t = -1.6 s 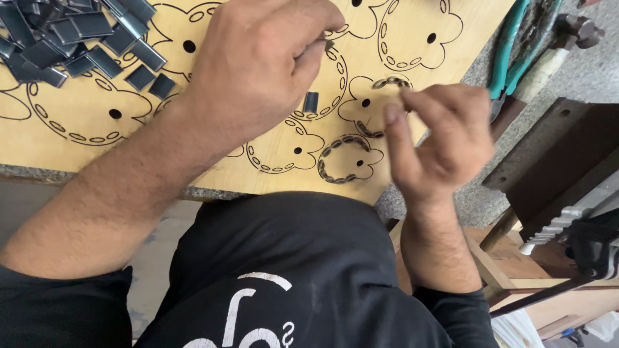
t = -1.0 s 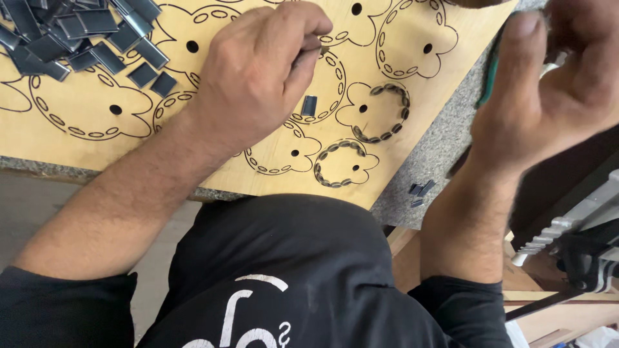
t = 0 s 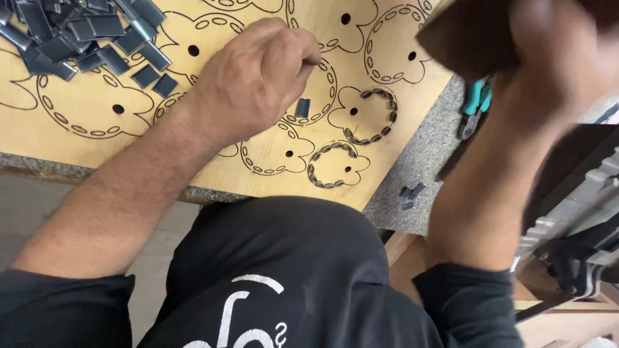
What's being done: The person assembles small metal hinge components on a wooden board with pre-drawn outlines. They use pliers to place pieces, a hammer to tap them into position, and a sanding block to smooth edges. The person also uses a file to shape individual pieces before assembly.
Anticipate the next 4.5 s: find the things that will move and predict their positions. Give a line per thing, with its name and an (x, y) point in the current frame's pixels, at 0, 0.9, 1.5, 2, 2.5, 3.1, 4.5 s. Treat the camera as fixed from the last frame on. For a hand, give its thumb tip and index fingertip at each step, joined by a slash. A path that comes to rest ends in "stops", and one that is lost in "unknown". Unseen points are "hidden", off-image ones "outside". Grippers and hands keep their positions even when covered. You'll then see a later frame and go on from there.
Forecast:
brown wooden block: hidden (420, 98) (388, 93) (394, 82) (426, 103) (452, 108) (440, 132)
left hand: (303, 60)/(304, 56) (288, 70)/(290, 63) (255, 62)/(242, 32) (247, 63)/(240, 33) (248, 60)/(240, 34) (256, 98)/(249, 94) (279, 127)/(292, 112)

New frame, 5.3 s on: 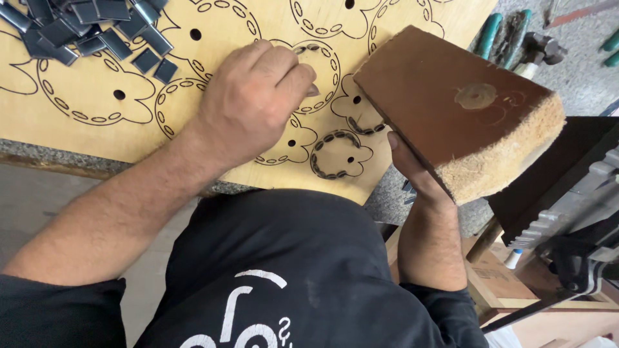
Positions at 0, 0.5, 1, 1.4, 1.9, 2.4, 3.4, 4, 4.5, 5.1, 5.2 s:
brown wooden block: (459, 111) (459, 110) (457, 108) (454, 107) (452, 104) (451, 106) (484, 135) (514, 150) (511, 128) (506, 140) (459, 129)
small dark metal piece: (313, 90) hidden hidden hidden hidden hidden (321, 57) stops
left hand: (307, 93)/(303, 78) (307, 63)/(308, 56) (301, 58)/(312, 47) (305, 57)/(315, 45) (302, 55)/(307, 50) (304, 59)/(321, 42) (260, 65)/(298, 30) (245, 62)/(279, 19) (242, 59)/(273, 18) stops
right hand: (394, 135)/(411, 114) (395, 134)/(414, 111) (389, 135)/(402, 108) (389, 132)/(392, 111) (386, 130)/(390, 108) (387, 128)/(389, 104) (396, 149)/(447, 111) (402, 156)/(464, 124) (411, 163)/(488, 131) (389, 159)/(433, 117) (377, 144)/(414, 102)

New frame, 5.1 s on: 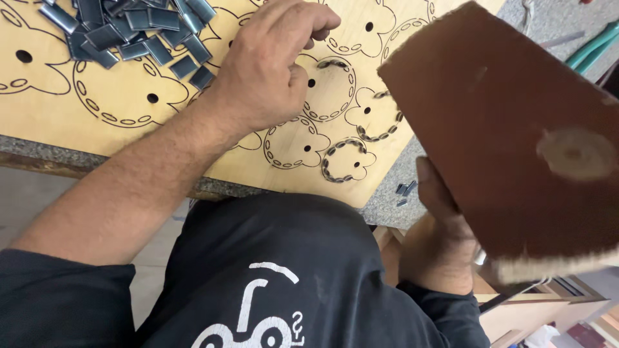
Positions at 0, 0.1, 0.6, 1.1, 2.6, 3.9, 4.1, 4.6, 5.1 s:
brown wooden block: (513, 140) (470, 132) (514, 142) (420, 117) (405, 74) (422, 101) (501, 113) (465, 91) (438, 31)
left hand: (282, 62)/(324, 28) (282, 62)/(324, 30) (281, 61)/(323, 28) (281, 61)/(324, 28) (326, 57)/(323, 50) (279, 62)/(312, 41) (279, 62)/(312, 42) (287, 57)/(315, 40) (290, 58)/(307, 41)
right hand: (408, 157)/(451, 120) (394, 145)/(432, 108) (431, 166)/(486, 141) (373, 134)/(411, 93) (375, 99)/(461, 32) (382, 136)/(504, 113) (420, 145)/(529, 126) (438, 124)/(536, 79) (453, 30)/outside

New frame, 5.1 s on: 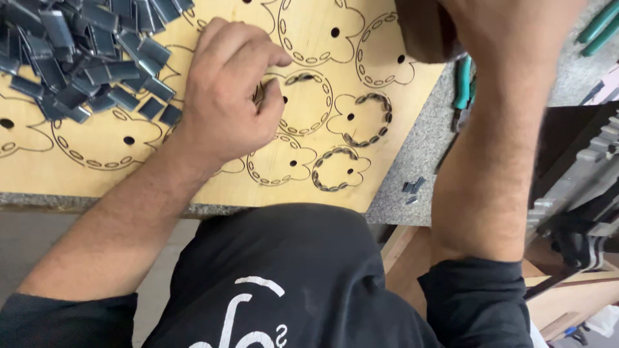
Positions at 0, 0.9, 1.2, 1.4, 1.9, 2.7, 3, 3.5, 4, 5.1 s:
brown wooden block: (426, 29) outside stops
green-handled cutting pliers: (463, 89) (563, 121) (494, 104) (456, 66) (412, 67) (410, 82) (379, 29) (375, 53) (382, 71) (395, 78)
small dark metal piece: (315, 77) (315, 77) (315, 77) (315, 77) (339, 71) (337, 81) (334, 79) (331, 77) (321, 75) (320, 75)
left hand: (265, 79)/(278, 62) (281, 103)/(287, 97) (278, 100)/(287, 95) (278, 102)/(287, 96) (278, 100)/(285, 99) stops
right hand: (444, 24)/outside (546, 131)/(557, 112) (495, 139)/(524, 117) (466, 89)/(492, 81) (442, 94)/(426, 97) (394, 107)/(399, 107) (403, 81)/(397, 87) (423, 73)/(400, 55) (385, 88)/(378, 75) (401, 88)/(382, 79)

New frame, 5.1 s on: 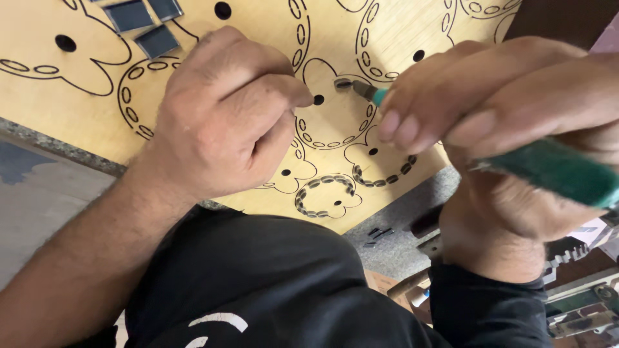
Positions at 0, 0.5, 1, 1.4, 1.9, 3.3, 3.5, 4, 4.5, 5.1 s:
brown wooden block: (566, 21) (566, 21) (566, 21) (566, 21) (566, 21) (566, 21) (522, 50) outside (486, 137) (595, 307)
green-handled cutting pliers: (522, 162) (528, 189) (541, 132) (502, 125) (509, 157) hidden hidden hidden hidden outside
small dark metal piece: (359, 87) (357, 91) (359, 92) (363, 86) (366, 87) (341, 71) stops
left hand: (283, 95)/(294, 100) (279, 103)/(293, 100) (287, 100)/(294, 103) (289, 102)/(299, 102) (290, 105)/(301, 101) (287, 92)/(300, 93) (284, 88)/(294, 78) (281, 98)/(277, 36) (267, 96)/(275, 28) (266, 100)/(272, 34)
right hand: (495, 165)/(461, 136) (482, 189)/(473, 179) (561, 189)/(611, 163) (486, 169)/(606, 96) (466, 137)/(538, 117) (532, 45)/outside (573, 16)/outside (540, 166)/outside (385, 182)/(566, 156) (353, 202)/(555, 193)

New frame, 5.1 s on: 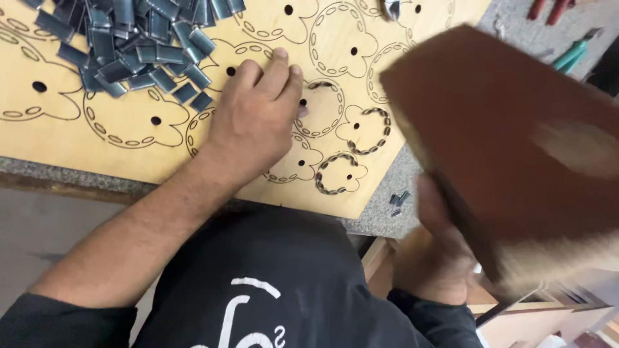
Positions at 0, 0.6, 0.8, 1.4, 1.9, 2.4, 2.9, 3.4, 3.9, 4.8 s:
brown wooden block: (513, 150) (401, 114) (416, 86) (470, 56) (487, 55) stops
small hammer with taped handle: (479, 101) (479, 101) (479, 101) (479, 101) (479, 101) (485, 102) (412, 121) (388, 103) (377, 108) (373, 107)
left hand: (299, 108)/(297, 67) (295, 103)/(300, 63) (286, 105)/(297, 64) (306, 99)/(302, 56) (306, 92)/(305, 53) (313, 95)/(309, 57) (311, 97)/(307, 58) (306, 94)/(303, 54) (309, 90)/(305, 51) (313, 88)/(307, 49)
right hand: (370, 149)/(476, 101) (360, 151)/(470, 104) (373, 142)/(462, 96) (472, 65)/(511, 33) (478, 60)/(497, 43) (467, 129)/(480, 130) (400, 174)/(405, 142) (365, 158)/(378, 122) stops

